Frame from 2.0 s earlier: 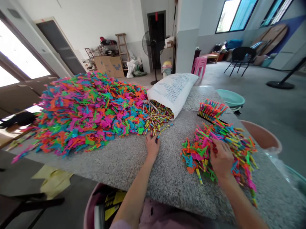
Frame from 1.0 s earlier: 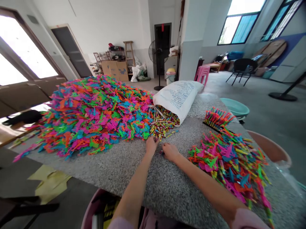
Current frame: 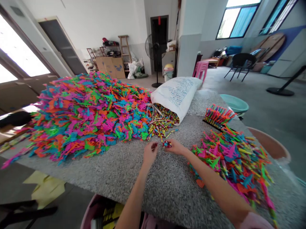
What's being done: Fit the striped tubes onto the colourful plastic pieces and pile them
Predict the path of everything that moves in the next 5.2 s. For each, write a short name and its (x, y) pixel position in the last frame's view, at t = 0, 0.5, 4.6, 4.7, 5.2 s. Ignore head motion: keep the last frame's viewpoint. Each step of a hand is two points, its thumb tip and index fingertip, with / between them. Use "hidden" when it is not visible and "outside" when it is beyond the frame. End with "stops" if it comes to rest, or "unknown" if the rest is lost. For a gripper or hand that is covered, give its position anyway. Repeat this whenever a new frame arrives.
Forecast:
bunch of striped tubes: (167, 144) (164, 153) (162, 158) (161, 162) (155, 165)
left hand: (158, 147)/(160, 144) (162, 150)/(162, 145) (126, 191)/(129, 190) (130, 172)/(129, 169) (138, 155)/(134, 151)
right hand: (164, 150)/(165, 149) (160, 152)/(159, 148) (158, 159)/(157, 153) (157, 162)/(158, 157) (150, 166)/(151, 162)

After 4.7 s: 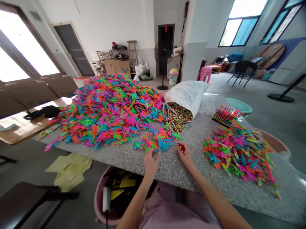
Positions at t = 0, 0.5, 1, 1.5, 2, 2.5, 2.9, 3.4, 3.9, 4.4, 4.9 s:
bunch of striped tubes: (182, 148) (178, 148) (180, 150) (196, 156) (196, 157) (195, 158) (196, 161) (200, 156) (192, 153) (189, 161) (206, 156)
blue plastic piece: hidden (161, 141) (172, 145) (184, 149) (181, 147) (180, 147) (183, 150) (200, 147) (202, 146) (202, 146) hidden
blue plastic piece: hidden hidden hidden hidden hidden hidden hidden hidden (178, 148) (179, 151) (205, 146)
left hand: (158, 152)/(155, 151) (161, 142)/(157, 139) (172, 144)/(171, 143) (185, 151)/(185, 151) (183, 150)/(181, 149) (182, 151)/(181, 150) (187, 153)/(185, 154) (164, 143)/(165, 142) (179, 148)/(178, 148) (182, 151)/(182, 152) (165, 145)/(167, 140)
right hand: (178, 147)/(178, 144) (174, 149)/(174, 146) (176, 150)/(175, 146) (188, 154)/(189, 153) (190, 155)/(189, 153) (189, 155)/(186, 153) (191, 158)/(187, 157) (198, 154)/(198, 151) (186, 151)/(185, 151) (185, 159)/(184, 160) (205, 155)/(203, 152)

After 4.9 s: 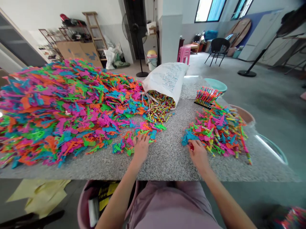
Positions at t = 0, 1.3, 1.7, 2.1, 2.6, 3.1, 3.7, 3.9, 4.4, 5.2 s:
bunch of striped tubes: (191, 146) (182, 150) (181, 154) (197, 138) (180, 147) (171, 144) (176, 148) (175, 150) (196, 142) (179, 148)
orange and green plastic piece: hidden (167, 151) (168, 151) (189, 132) (188, 128) hidden hidden hidden hidden hidden
orange and green plastic piece: hidden hidden hidden hidden hidden (154, 144) (160, 145) (160, 144) (186, 130) (187, 128)
blue and green plastic piece: hidden hidden hidden hidden hidden hidden hidden hidden (156, 141) (164, 147)
left hand: (148, 143)/(150, 137) (169, 149)/(165, 147) (171, 149)/(165, 147) (158, 138)/(153, 134) (146, 136)/(145, 133) (152, 137)/(151, 137) (162, 142)/(160, 141) (164, 143)/(162, 143) (157, 145)/(155, 141) (165, 144)/(164, 145)
right hand: (190, 145)/(188, 142) (175, 149)/(174, 147) (179, 154)/(173, 148) (196, 142)/(191, 134) (176, 148)/(176, 144) (166, 145)/(164, 142) (171, 147)/(169, 146) (169, 150)/(167, 149) (191, 139)/(189, 133) (173, 149)/(171, 143)

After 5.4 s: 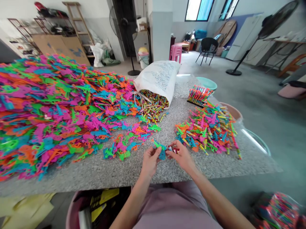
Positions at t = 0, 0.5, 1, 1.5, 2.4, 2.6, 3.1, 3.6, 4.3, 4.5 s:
bunch of striped tubes: (173, 149) (174, 151) (171, 154) (196, 132) (176, 148) (174, 149) (168, 148) (161, 147) (172, 154) (171, 156)
blue and green plastic piece: (161, 151) (161, 151) (162, 152) (185, 128) hidden hidden hidden hidden hidden hidden
blue and orange plastic piece: hidden hidden hidden hidden (161, 148) (161, 147) (191, 128) hidden hidden hidden
green and pink plastic piece: hidden hidden hidden hidden hidden hidden hidden (156, 148) (161, 154) (162, 154)
left hand: (162, 148)/(161, 148) (162, 149)/(161, 150) (164, 149)/(164, 151) (140, 147)/(138, 142) (165, 145)/(161, 145) (165, 146)/(162, 146) (135, 139)/(130, 131) (152, 147)/(156, 145) (164, 151)/(160, 151) (166, 152)/(161, 152)
right hand: (167, 151)/(168, 147) (167, 151)/(169, 151) (169, 156)/(166, 157) (194, 130)/(194, 125) (170, 147)/(167, 144) (170, 150)/(165, 145) (196, 135)/(195, 128) (158, 149)/(154, 146) (169, 156)/(170, 154) (167, 159)/(168, 158)

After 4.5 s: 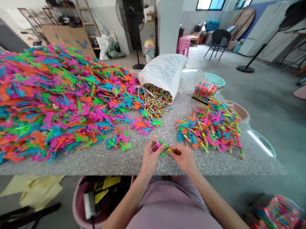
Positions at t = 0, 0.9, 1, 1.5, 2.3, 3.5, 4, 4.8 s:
bunch of striped tubes: hidden hidden hidden hidden hidden (149, 142) (152, 140) (155, 131)
left hand: (166, 146)/(161, 145) (134, 133)/(135, 126) (130, 134)/(129, 126) (147, 129)/(142, 123) (148, 132)/(149, 127) (152, 142)/(150, 136) (149, 140)/(151, 135) (148, 132)/(150, 130)
right hand: (167, 152)/(167, 152) (146, 137)/(139, 132) (147, 133)/(141, 130) (150, 119)/(149, 114) (169, 130)/(168, 127) unknown

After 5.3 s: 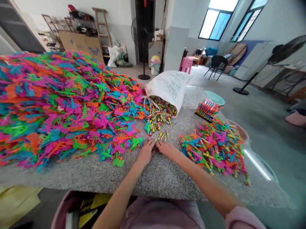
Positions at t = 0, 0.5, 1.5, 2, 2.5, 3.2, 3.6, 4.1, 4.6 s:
bunch of striped tubes: (155, 148) (154, 149) (158, 145) (162, 153) (167, 153) (180, 167) (182, 171) (197, 158) (176, 154)
green plastic piece: (136, 142) (136, 142) (136, 142) (136, 142) (148, 149) (162, 162) (165, 164) (182, 150) (195, 151)
left hand: (155, 149)/(157, 147) (154, 152)/(157, 150) (152, 146)/(153, 141) (149, 148)/(146, 140) (147, 152)/(148, 146) (166, 159)/(163, 158) (170, 162)/(167, 161) (160, 155)/(156, 147) (147, 146)/(141, 143)
right hand: (161, 150)/(157, 148) (165, 143)/(162, 143) (157, 150)/(155, 145) (161, 155)/(163, 141) (161, 155)/(162, 150) (175, 169)/(173, 161) (178, 172)/(173, 164) (193, 160)/(190, 154) (174, 157)/(173, 151)

